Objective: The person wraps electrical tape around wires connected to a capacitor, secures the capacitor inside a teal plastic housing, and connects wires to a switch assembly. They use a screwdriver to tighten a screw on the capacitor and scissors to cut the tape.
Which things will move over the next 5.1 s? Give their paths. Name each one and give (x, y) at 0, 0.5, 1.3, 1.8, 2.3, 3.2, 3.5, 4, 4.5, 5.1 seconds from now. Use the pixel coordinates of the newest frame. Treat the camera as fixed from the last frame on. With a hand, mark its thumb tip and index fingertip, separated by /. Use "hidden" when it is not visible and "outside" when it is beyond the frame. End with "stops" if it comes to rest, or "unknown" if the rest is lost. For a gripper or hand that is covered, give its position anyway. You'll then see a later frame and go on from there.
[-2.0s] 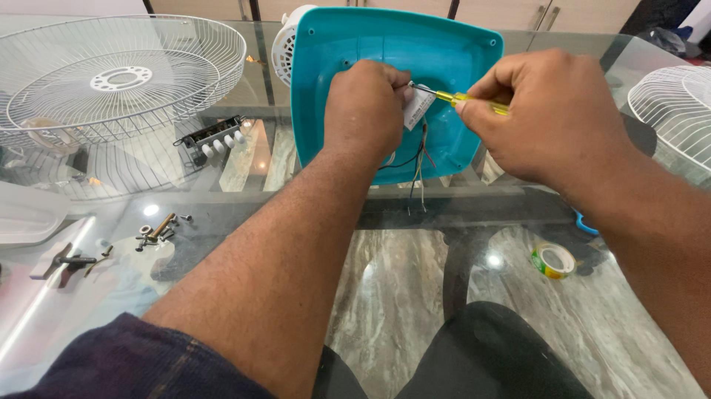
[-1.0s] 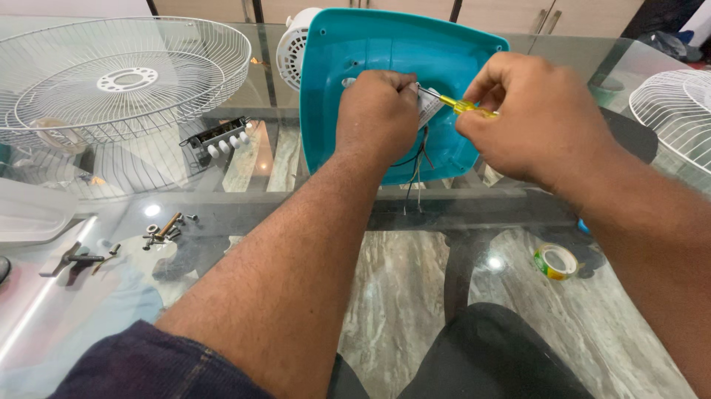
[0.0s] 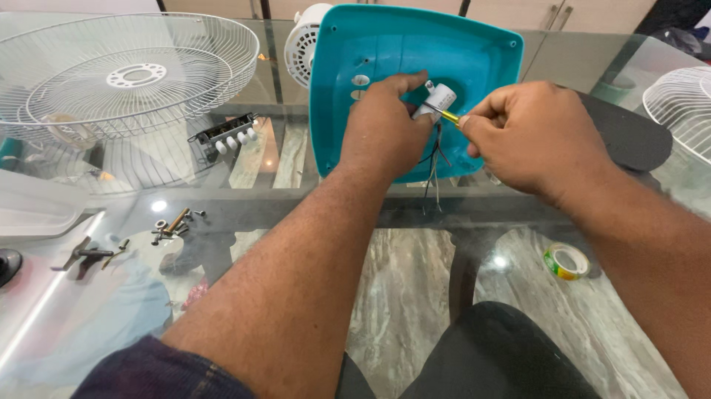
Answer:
yellow screwdriver: (458, 121) (460, 103) (460, 105) (458, 107) (454, 100) (464, 118) (465, 108) (469, 104) (460, 111) (459, 116)
right hand: (470, 120)/(472, 133) (473, 108)/(473, 104) (472, 108)/(469, 110) (470, 109)/(470, 109) (466, 107)/(471, 118) (445, 105)/(450, 115) (458, 84)/(446, 100) (464, 84)/(451, 99) (455, 88)/(444, 103) (452, 89)/(438, 112)

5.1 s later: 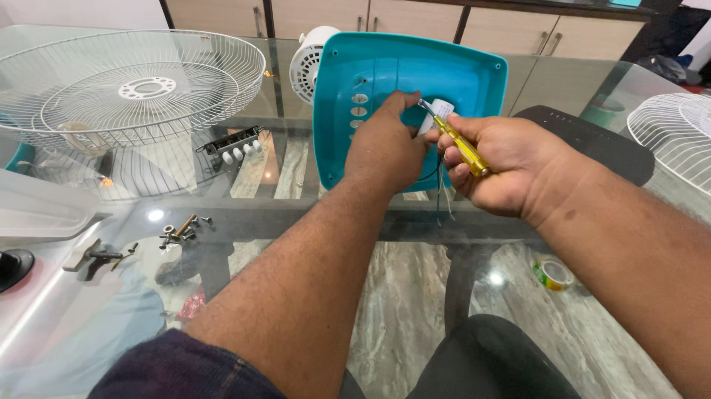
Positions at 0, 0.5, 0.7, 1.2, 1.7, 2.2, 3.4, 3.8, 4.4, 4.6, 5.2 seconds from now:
yellow screwdriver: (455, 137) (452, 146) (450, 136) (456, 141) (462, 142) (478, 171) (427, 244) (418, 237) (264, 174) (269, 180) (276, 182)
white cylindrical capacitor: (435, 116) (436, 114) (436, 112) (432, 117) (437, 114) (419, 120) stops
bundle of thin colored wires: (441, 185) (441, 185) (441, 185) (441, 185) (441, 185) (441, 185) (441, 185) (441, 185) (441, 185) (441, 185) (428, 172)
left hand: (430, 141)/(414, 98) (432, 140)/(415, 97) (431, 138)/(413, 99) (436, 140)/(411, 98) (438, 134)/(413, 99) (398, 146)/(389, 90) (376, 216)/(367, 209) (386, 221)/(380, 218) (264, 187)/(252, 191) (272, 195)/(257, 196) (277, 202)/(258, 201)
right hand: (449, 112)/(435, 133) (434, 114)/(431, 129) (445, 109)/(430, 126) (438, 111)/(440, 124) (442, 120)/(439, 121) (477, 119)/(462, 154) (464, 168)/(455, 189) (454, 174)/(444, 189) (444, 191)/(442, 191) (430, 217)/(429, 174) (428, 212)/(419, 193)

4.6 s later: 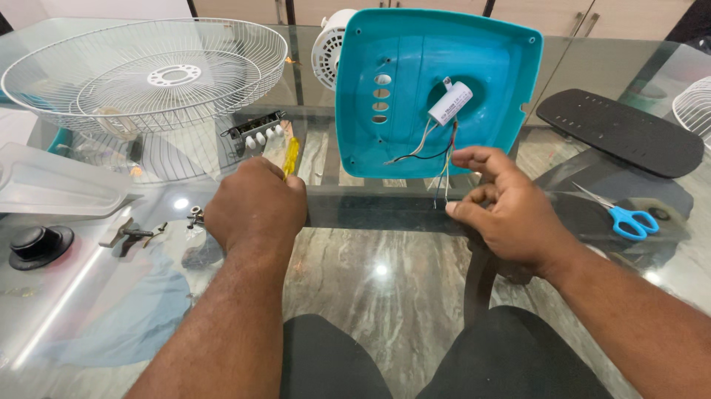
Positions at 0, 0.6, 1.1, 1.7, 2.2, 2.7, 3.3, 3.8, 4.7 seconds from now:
small white block with metal pin: (119, 231) (119, 231) (119, 231) (119, 231) (119, 231) (95, 222) (305, 180) (295, 212) (295, 222)
bundle of thin colored wires: (449, 160) (452, 158) (438, 157) (438, 157) (438, 157) (438, 157) (438, 157) (472, 158) (490, 155)
left hand: (292, 179)/(278, 180) (298, 187)/(279, 185) (310, 164)/(304, 157) (290, 228)/(284, 218) (122, 241)/(108, 200) (117, 224)/(110, 205) (302, 185)/(314, 160) (299, 220)/(307, 215) (299, 233)/(307, 223)
right hand: (452, 205)/(453, 160) (451, 200)/(442, 179) (466, 186)/(467, 181) (407, 228)/(412, 208) (325, 266)/(329, 246) (348, 260)/(353, 242) (425, 229)/(423, 208) (454, 205)/(469, 178) (492, 173)/(484, 157)

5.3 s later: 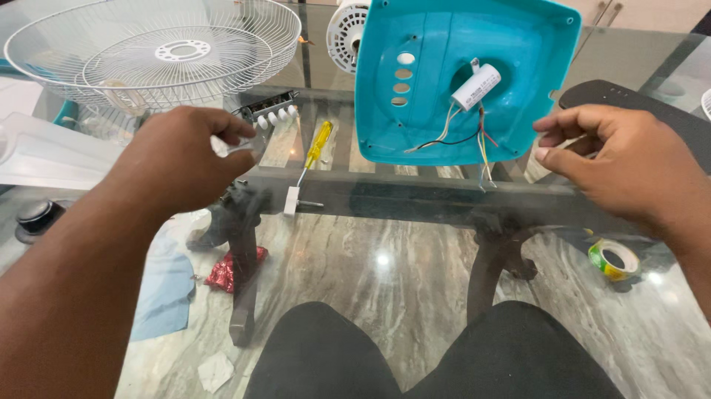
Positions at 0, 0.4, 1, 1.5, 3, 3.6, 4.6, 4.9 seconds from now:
black switch assembly with white buttons: (270, 110) (265, 110) (388, 145) (454, 159) (451, 153) (437, 149) (461, 161) (453, 150)
bundle of thin colored wires: (483, 144) (483, 144) (483, 144) (483, 151) (470, 150) (465, 150) (473, 150) (464, 146)
left hand: (248, 163)/(246, 136) (269, 132)/(266, 102) (371, 107)/(398, 135) (458, 156)/(461, 161) (442, 140)/(459, 153) (422, 135)/(451, 149) (451, 147)/(471, 164) (441, 134)/(470, 150)
right hand: (537, 162)/(539, 136) (486, 220)/(489, 193) (525, 167)/(531, 143) (499, 147)/(484, 162) (492, 167)/(492, 185) (482, 175)/(477, 189) (500, 180)/(485, 192) (492, 175)/(472, 180)

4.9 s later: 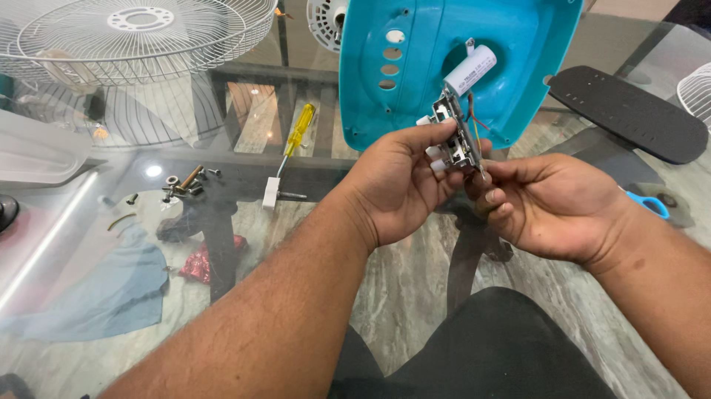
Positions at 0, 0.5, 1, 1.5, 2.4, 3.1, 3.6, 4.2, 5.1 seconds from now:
black switch assembly with white buttons: (454, 135) (450, 134) (443, 138) (425, 131) (421, 178) (436, 203) (447, 222) stops
bundle of thin colored wires: (475, 131) (471, 129) (467, 122) (460, 131) (465, 132) (469, 129) (463, 134) (467, 127) (471, 130)
left hand: (445, 117)/(475, 135) (438, 118)/(458, 135) (431, 120)/(446, 136) (444, 137)/(423, 135) (436, 188)/(410, 160) (464, 134)/(452, 138) (442, 124)/(435, 159) (455, 150)/(445, 144) (455, 127)/(429, 143)
right hand: (494, 162)/(473, 167) (507, 162)/(495, 178) (472, 153)/(462, 136) (457, 131)/(457, 124) (465, 133)/(465, 130) (461, 139)/(461, 129) (461, 144)/(457, 134) (459, 146)/(454, 139) (466, 145)/(465, 139)

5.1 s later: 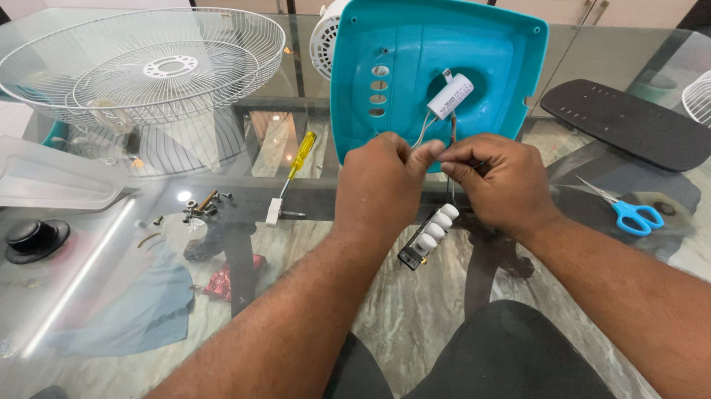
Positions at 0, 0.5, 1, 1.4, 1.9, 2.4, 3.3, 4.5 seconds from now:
left hand: (432, 151)/(412, 167) (428, 156)/(421, 168) (423, 136)/(426, 179) (443, 168)/(431, 143) (436, 148)/(423, 171) (424, 113)/(417, 163) (437, 142)/(422, 168) (432, 147)/(419, 168)

